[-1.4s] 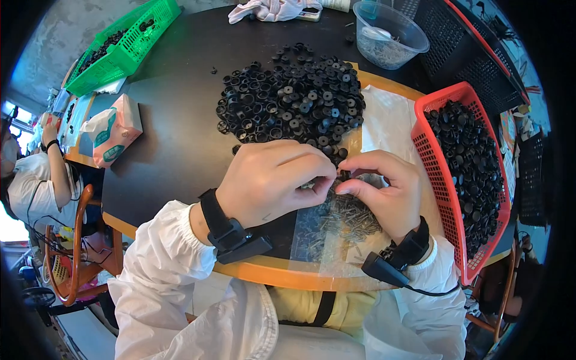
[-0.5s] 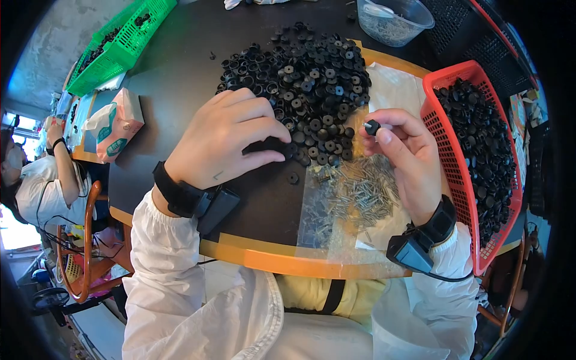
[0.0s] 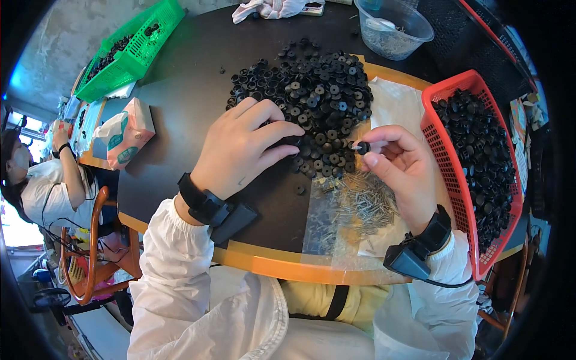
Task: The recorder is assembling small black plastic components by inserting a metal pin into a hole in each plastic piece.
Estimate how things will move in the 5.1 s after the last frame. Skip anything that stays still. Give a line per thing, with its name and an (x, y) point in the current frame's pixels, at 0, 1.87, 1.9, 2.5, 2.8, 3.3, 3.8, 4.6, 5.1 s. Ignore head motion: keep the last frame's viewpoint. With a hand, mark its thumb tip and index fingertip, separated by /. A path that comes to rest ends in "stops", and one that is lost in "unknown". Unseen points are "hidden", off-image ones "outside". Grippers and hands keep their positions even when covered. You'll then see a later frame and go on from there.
black plastic cap: (363, 148) (340, 187) (341, 189) (343, 185) (344, 182) (343, 186) (340, 198) (330, 203) hidden
black plastic ring housing: (293, 141) (332, 186) (333, 188) (335, 184) (335, 182) (336, 185) (334, 196) (326, 203) hidden
left hand: (287, 152)/(297, 131) (320, 188)/(333, 172) (320, 190)/(334, 175) (323, 193)/(334, 169) (323, 192)/(332, 167) (327, 198)/(336, 172) (329, 209)/(339, 181) (322, 205)/(342, 193) (474, 117)/(498, 99)
right hand: (366, 160)/(364, 136) (339, 195)/(338, 165) (338, 196)/(336, 164) (343, 196)/(347, 176) (343, 194)/(347, 172) (342, 193)/(343, 172) (335, 213)/(326, 178) (331, 211)/(323, 191) (384, 126)/(382, 110)

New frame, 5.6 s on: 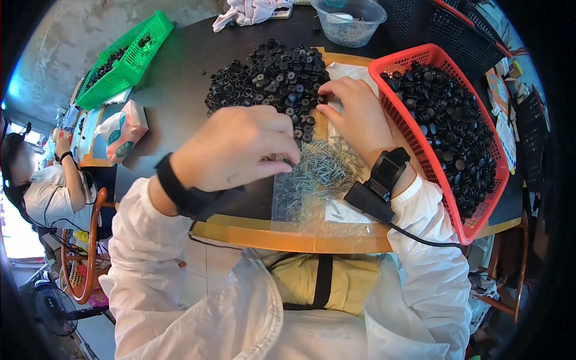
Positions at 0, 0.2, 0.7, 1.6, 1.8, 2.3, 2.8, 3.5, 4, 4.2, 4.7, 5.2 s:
black plastic cap: (322, 99) (323, 99) (321, 113) (315, 126) (313, 129) (318, 119) (316, 120) (312, 125) (303, 137) (304, 137) (304, 137) (307, 141)
black plastic ring housing: hidden hidden hidden hidden hidden hidden hidden (246, 133) (294, 138) (294, 138) (294, 138) (299, 142)
left hand: (285, 168)/(290, 157) (299, 170)/(303, 159) (293, 164)/(293, 154) (296, 133)/(299, 123) (294, 135)/(295, 119) (249, 154)/(251, 130) (232, 134)/(225, 114) (242, 142)/(238, 124) (282, 152)/(288, 130) (286, 150)/(287, 127) (285, 149)/(289, 129) (293, 155)/(290, 131)
right hand: (324, 107)/(325, 94) (325, 106)/(328, 94) (322, 122)/(323, 102) (318, 139)/(316, 118) (314, 142)/(313, 122) (318, 130)/(318, 112) (317, 132)/(316, 112) (313, 136)/(312, 118) (306, 147)/(306, 128) (306, 147)/(308, 128) (307, 147)/(309, 127) (307, 151)/(312, 135)

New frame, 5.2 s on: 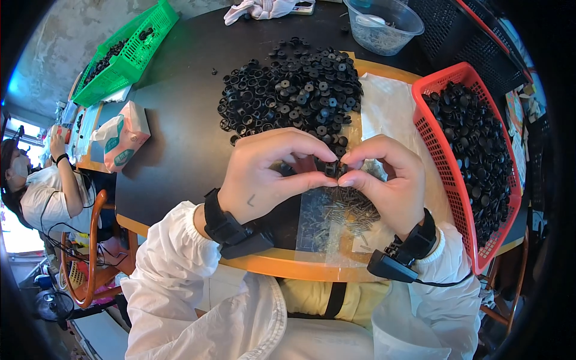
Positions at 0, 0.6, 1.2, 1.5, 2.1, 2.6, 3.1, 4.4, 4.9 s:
black plastic cap: (342, 169) (341, 167) (346, 186) (347, 193) hidden hidden hidden hidden hidden
black plastic ring housing: (333, 169) (331, 165) (340, 188) (343, 195) hidden hidden hidden hidden hidden
black plastic cap: hidden hidden hidden hidden hidden (336, 139) (351, 135) (337, 171) (338, 175)
left hand: (325, 183)/(324, 157) (324, 179)/(326, 152) (337, 195)/(345, 173) (332, 193)/(344, 184) (433, 122)/(458, 101) (312, 193)/(322, 185) (319, 207)/(323, 200) (316, 179)/(320, 167) (314, 180)/(321, 171)
right hand: (341, 180)/(348, 162) (345, 180)/(344, 155) (346, 198)/(334, 175) (342, 198)/(334, 179) (363, 144)/(356, 135) (347, 147)/(348, 134) (353, 145)/(354, 127) (340, 182)/(337, 159) (341, 185)/(336, 164)

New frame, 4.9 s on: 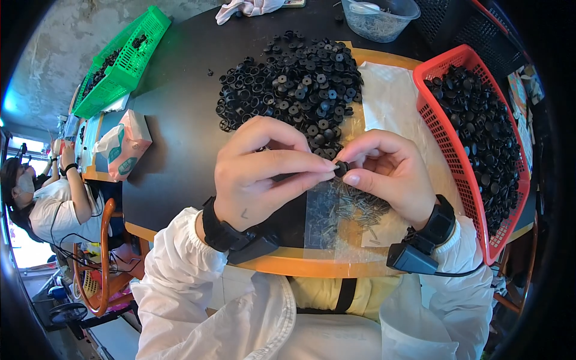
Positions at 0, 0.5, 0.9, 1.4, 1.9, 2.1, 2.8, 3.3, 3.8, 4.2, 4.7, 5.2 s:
black plastic cap: (341, 168) (340, 170) (341, 170) (349, 148) (335, 167) (337, 168) (336, 167) (341, 174) (343, 175) (344, 182) (348, 206) hidden
small metal pin: (334, 167) (333, 171) (334, 169) (341, 148) hidden hidden hidden hidden hidden hidden hidden hidden
black plastic ring housing: hidden hidden hidden (283, 149) (325, 170) (327, 168) (326, 167) (331, 173) (335, 174) (336, 183) (341, 207) hidden
left hand: (316, 175)/(323, 165) (318, 185)/(322, 172) (320, 185)/(323, 162) (270, 159)/(277, 139) (313, 182)/(316, 158) (313, 181)/(315, 155) (316, 181)/(322, 151) (320, 188)/(323, 158) (324, 191)/(325, 160) (327, 200)/(331, 169) (328, 218)/(342, 189) (319, 210)/(341, 187)
right hand: (345, 179)/(338, 157) (344, 181)/(335, 158) (344, 178)/(337, 156) (352, 158)/(347, 135) (338, 181)/(339, 158) (339, 181)/(340, 159) (340, 181)/(342, 158) (341, 188)/(344, 168) (340, 189)/(347, 168) (338, 193)/(340, 165) (341, 221)/(329, 192) (339, 203)/(328, 183)

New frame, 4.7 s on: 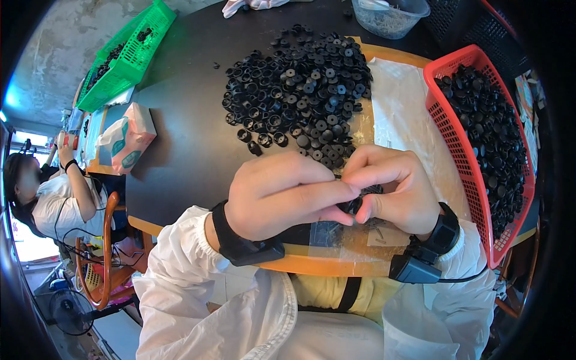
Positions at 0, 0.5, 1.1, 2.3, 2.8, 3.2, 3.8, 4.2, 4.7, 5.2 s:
black plastic cap: hidden hidden hidden (384, 119) (362, 134) (365, 126) (364, 145) (352, 165) (349, 166) (348, 173)
left hand: (334, 217)/(349, 188) (326, 209)/(350, 186) (453, 80)/(466, 61) (336, 182)/(336, 173) (335, 162)/(332, 153) (329, 165)/(333, 157) (318, 198)/(324, 188) (327, 168)/(326, 157) (335, 176)/(328, 161) (333, 178)/(331, 171)
right hand: (347, 220)/(336, 190) (346, 202)/(336, 181) (402, 102)/(374, 104) (376, 119)/(377, 110) (361, 150)/(354, 125) (361, 140)/(360, 112) (362, 160)/(354, 133) (350, 181)/(356, 158) (346, 185)/(351, 158) (345, 190)/(349, 165)

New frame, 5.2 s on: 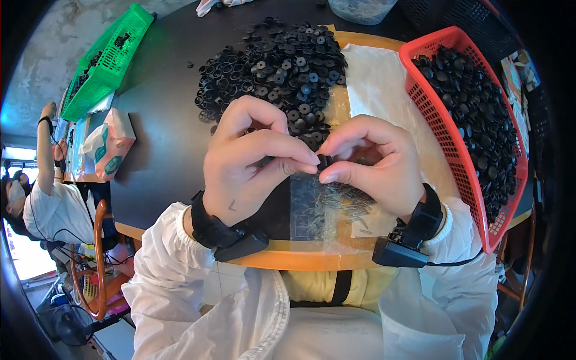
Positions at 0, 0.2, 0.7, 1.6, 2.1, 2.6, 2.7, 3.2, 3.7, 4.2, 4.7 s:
black plastic cap: (324, 162) (323, 166) (346, 120) (322, 153) (315, 157) (310, 163) (310, 164) (315, 169) (316, 169) (313, 174) (322, 189)
small metal pin: (315, 161) (315, 162) (339, 120) (311, 153) (304, 156) hidden hidden hidden hidden hidden hidden
black plastic ring housing: hidden hidden hidden (286, 149) (292, 158) (300, 163) (300, 163) (304, 168) (306, 167) (306, 173) (315, 190)
left hand: (309, 168)/(305, 160) (306, 168)/(303, 158) (244, 168)/(236, 139) (277, 164)/(278, 137) (293, 177)/(284, 142) (298, 184)/(292, 145) (298, 184)/(292, 145) (305, 190)/(297, 150) (304, 189)/(299, 152) (309, 189)/(308, 159) (302, 195)/(321, 175)
right hand: (322, 179)/(324, 153) (323, 183)/(324, 156) (348, 141)/(344, 109) (327, 170)/(322, 143) (321, 172)/(318, 150) (320, 173)/(317, 151) (320, 173)/(317, 150) (321, 173)/(319, 155) (324, 174)/(324, 158) (318, 187)/(318, 155) (327, 183)/(316, 175)

